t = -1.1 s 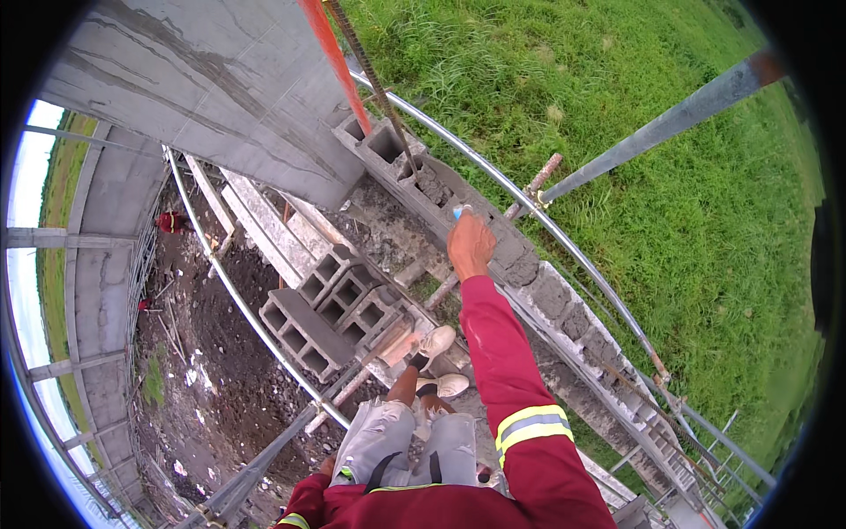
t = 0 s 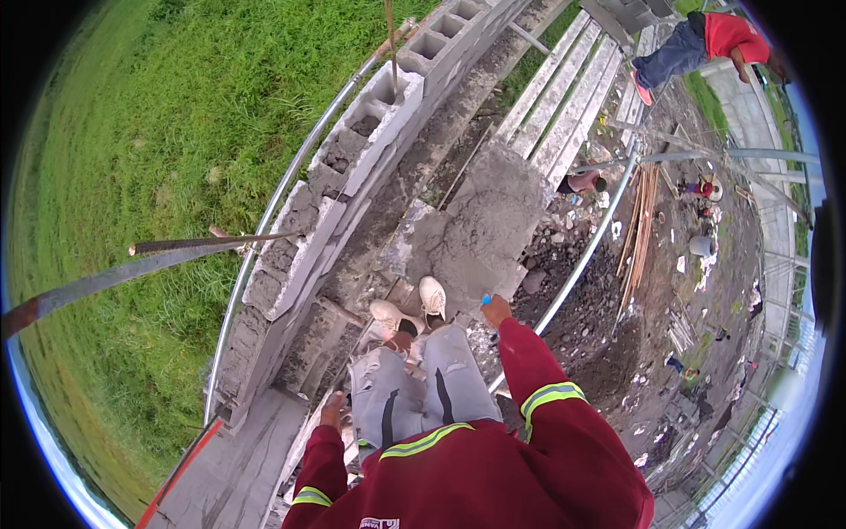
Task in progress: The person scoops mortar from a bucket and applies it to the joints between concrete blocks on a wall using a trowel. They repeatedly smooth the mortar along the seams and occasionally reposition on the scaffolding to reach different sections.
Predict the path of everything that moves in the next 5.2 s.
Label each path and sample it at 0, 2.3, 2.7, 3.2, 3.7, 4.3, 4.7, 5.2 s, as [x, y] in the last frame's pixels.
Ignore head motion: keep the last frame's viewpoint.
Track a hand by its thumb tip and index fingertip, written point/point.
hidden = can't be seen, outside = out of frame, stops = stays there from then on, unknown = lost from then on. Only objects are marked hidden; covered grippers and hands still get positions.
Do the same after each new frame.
trowel with blue handle: [481, 304] [493, 274] [451, 280] [441, 312] [432, 321] stops
left hand: [345, 395]/[341, 395] [566, 48]/[559, 46] [608, 73]/[612, 71] [611, 118]/[617, 117] [604, 103]/[586, 101] [575, 47]/[560, 43] [599, 46]/[587, 46] [614, 22]/[608, 25]
right hand: [478, 305]/[483, 304] [476, 237]/[463, 248] [453, 289]/[447, 298] [442, 320]/[439, 332] [537, 202]/[532, 206] [532, 236]/[530, 232] [618, 136]/[613, 141] [624, 123]/[619, 129]

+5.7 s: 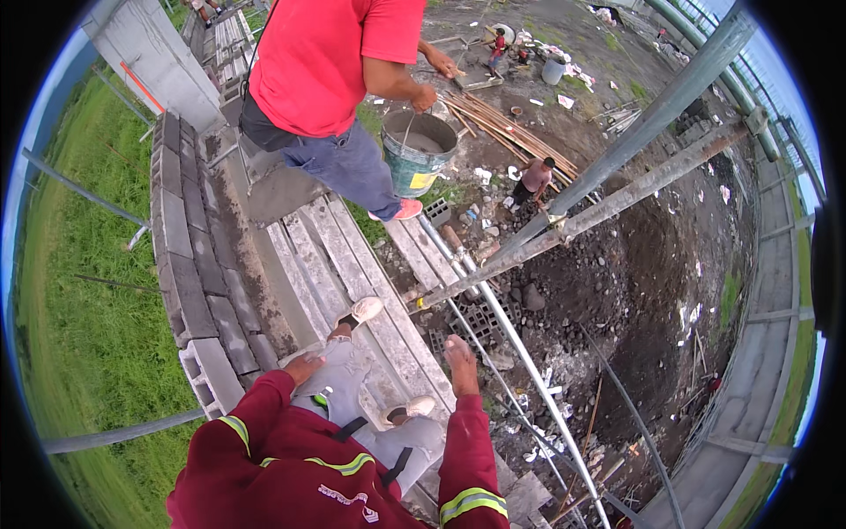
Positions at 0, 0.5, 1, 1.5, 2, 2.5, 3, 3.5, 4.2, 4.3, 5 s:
green and yellow Boysen bucket: [418, 152] [418, 152] [422, 257] [462, 429] [448, 506] [475, 486] [484, 480] [483, 483] [476, 475] [477, 474] [481, 528]
left hand: [324, 360]/[316, 354] [331, 357]/[323, 329] [319, 332]/[311, 304] [365, 366]/[366, 341] [431, 430]/[424, 441] [450, 422]/[437, 411] [468, 437]/[457, 435] [465, 440]/[455, 431] [458, 426]/[446, 414] [457, 425]/[447, 412] [476, 477]/[461, 465]
right hand: [450, 345]/[451, 337] [441, 172]/[461, 144] [398, 293]/[395, 299] [432, 434]/[428, 438] outside [470, 525]/outside [478, 490]/[468, 491] [480, 488]/[473, 494] [477, 482]/[470, 488] [477, 482]/[469, 488] [496, 516]/[493, 515]

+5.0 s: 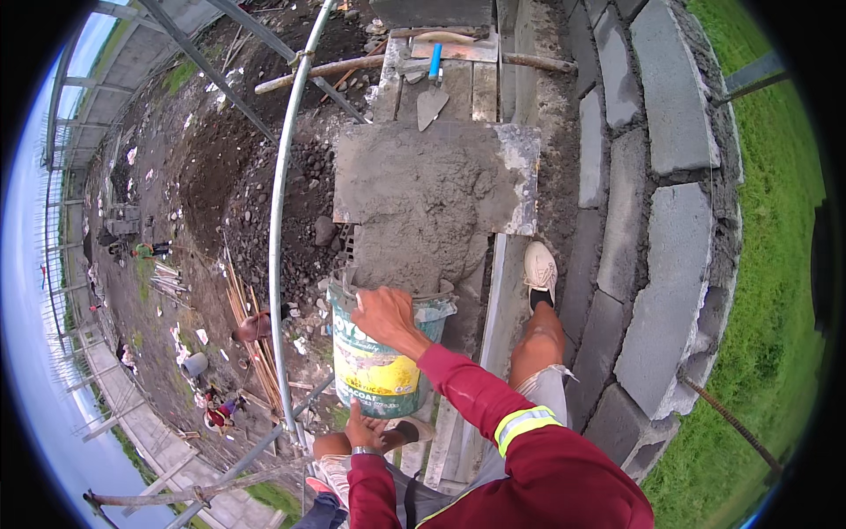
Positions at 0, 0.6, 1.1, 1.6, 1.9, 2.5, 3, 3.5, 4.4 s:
green and yellow Boysen bucket: [383, 346] [404, 254] [407, 217] [396, 230] [394, 263] [394, 359] [398, 366] [378, 383] [356, 386]
left hand: [350, 392]/[367, 400] [352, 305]/[365, 319] [363, 236]/[359, 262] [340, 298]/[361, 284] [339, 336]/[359, 319] [327, 409]/[340, 397] [335, 402]/[340, 395] [330, 425]/[322, 407] [284, 435]/[272, 405]
right hand: [363, 305]/[372, 302] [404, 181]/[410, 184] [415, 145]/[427, 149] [412, 140]/[426, 144] [413, 171]/[435, 183] [454, 284]/[470, 301] [485, 277]/[479, 277] [502, 288]/[488, 291] [531, 320]/[528, 313]

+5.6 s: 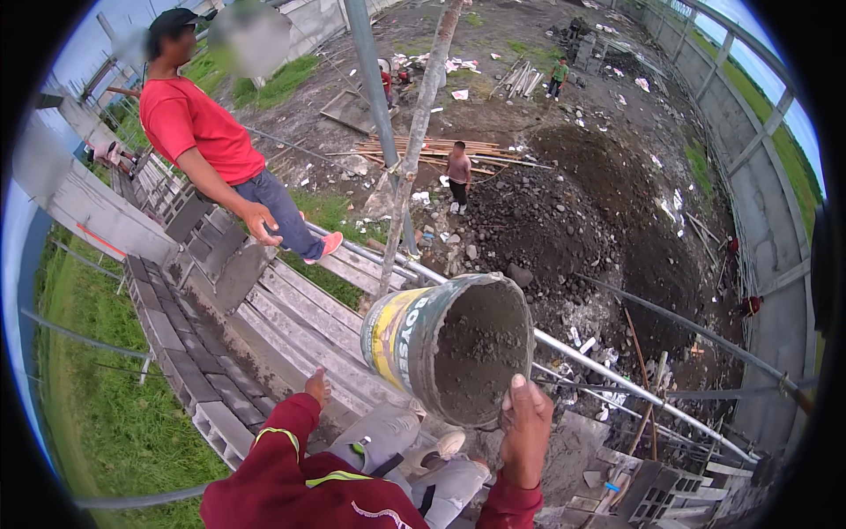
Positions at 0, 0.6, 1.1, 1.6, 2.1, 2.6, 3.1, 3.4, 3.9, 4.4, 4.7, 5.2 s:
green and yellow Boysen bucket: [447, 349] [337, 275] [280, 215] [305, 181] [305, 181] hidden hidden hidden hidden hidden hidden hidden
left hand: [324, 364]/[323, 375] [312, 473]/[315, 471] [265, 370]/[269, 370] [397, 313]/[422, 357] [450, 413]/[442, 430] [385, 342]/[373, 337] [506, 429]/[489, 423] [488, 378]/[473, 370] [526, 431]/[521, 425] [532, 433]/[531, 426] [603, 474]/[593, 472] [630, 526]/[644, 511]
right hand: [523, 383]/[510, 409] [314, 219]/[324, 232] [311, 232]/[323, 222] [369, 354]/[368, 345] [449, 518]/[451, 511] [343, 514]/[335, 505] [349, 511]/[353, 511] [362, 518]/[360, 515] outside outside outside outside/[610, 528]

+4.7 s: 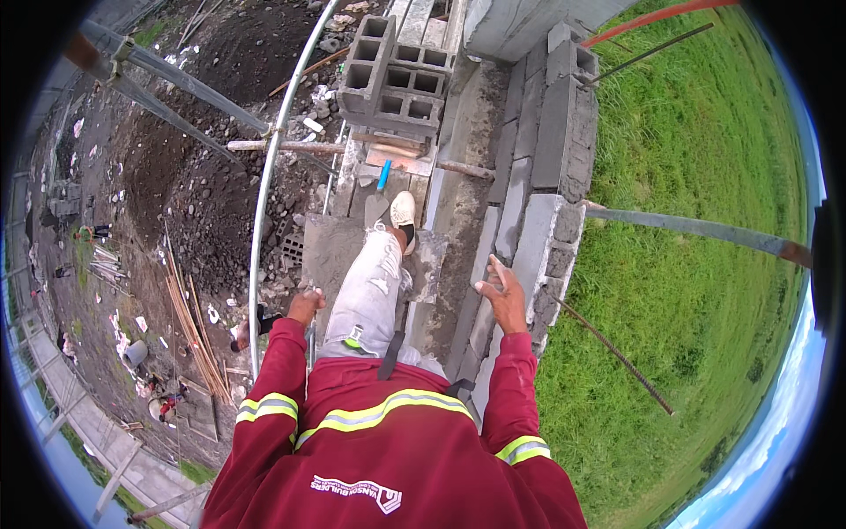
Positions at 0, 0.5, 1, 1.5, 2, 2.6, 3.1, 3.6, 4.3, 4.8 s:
trowel with blue handle: [379, 193] [379, 193] [378, 198] [410, 155] [400, 117] [311, 123] [277, 170] [257, 277] [338, 249] [337, 266]
left hand: [320, 294]/[322, 305] [398, 206]/[374, 183] [382, 225]/[346, 213] [375, 204]/[341, 197] [373, 301]/[359, 326] [386, 286]/[378, 305] [466, 277]/[472, 284] [478, 250]/[486, 252] [426, 229]/[445, 248] [444, 229]/[464, 241]
right hand: [481, 287]/[496, 258] [435, 191]/[437, 179] [384, 185]/[383, 185] [443, 170]/[450, 168] [445, 121]/[444, 132] [363, 103]/[358, 111] [297, 139]/[318, 141] [273, 250]/[275, 244] [343, 237]/[339, 234] [339, 250]/[337, 247]

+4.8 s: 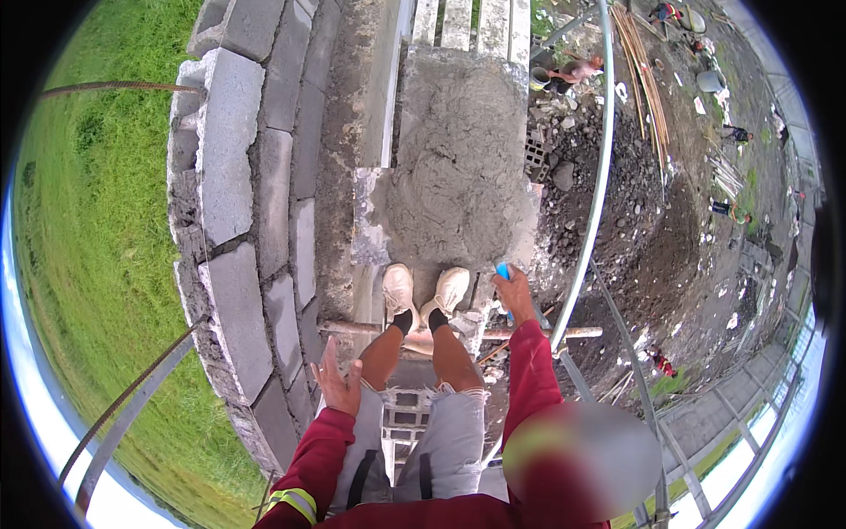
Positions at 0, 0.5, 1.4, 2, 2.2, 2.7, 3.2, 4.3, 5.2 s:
trowel with blue handle: [498, 258] [517, 270] [246, 443] [255, 468] [252, 451] [258, 470] [251, 433] [505, 270] [483, 250]
left hand: [358, 363]/[330, 340] [337, 420]/[308, 412] [466, 430]/[471, 432] [502, 420]/[509, 418] [492, 419]/[502, 413] [484, 429]/[491, 428] [489, 446]/[498, 440] [369, 431]/[357, 420] [357, 417]/[347, 406]
right hand: [494, 274]/[497, 277] [533, 300]/[539, 305] [245, 444]/[251, 432] [264, 464]/[255, 458] [263, 452]/[260, 444] [262, 465]/[258, 460] [267, 435]/[253, 423] [503, 278]/[506, 285] [480, 264]/[483, 264]

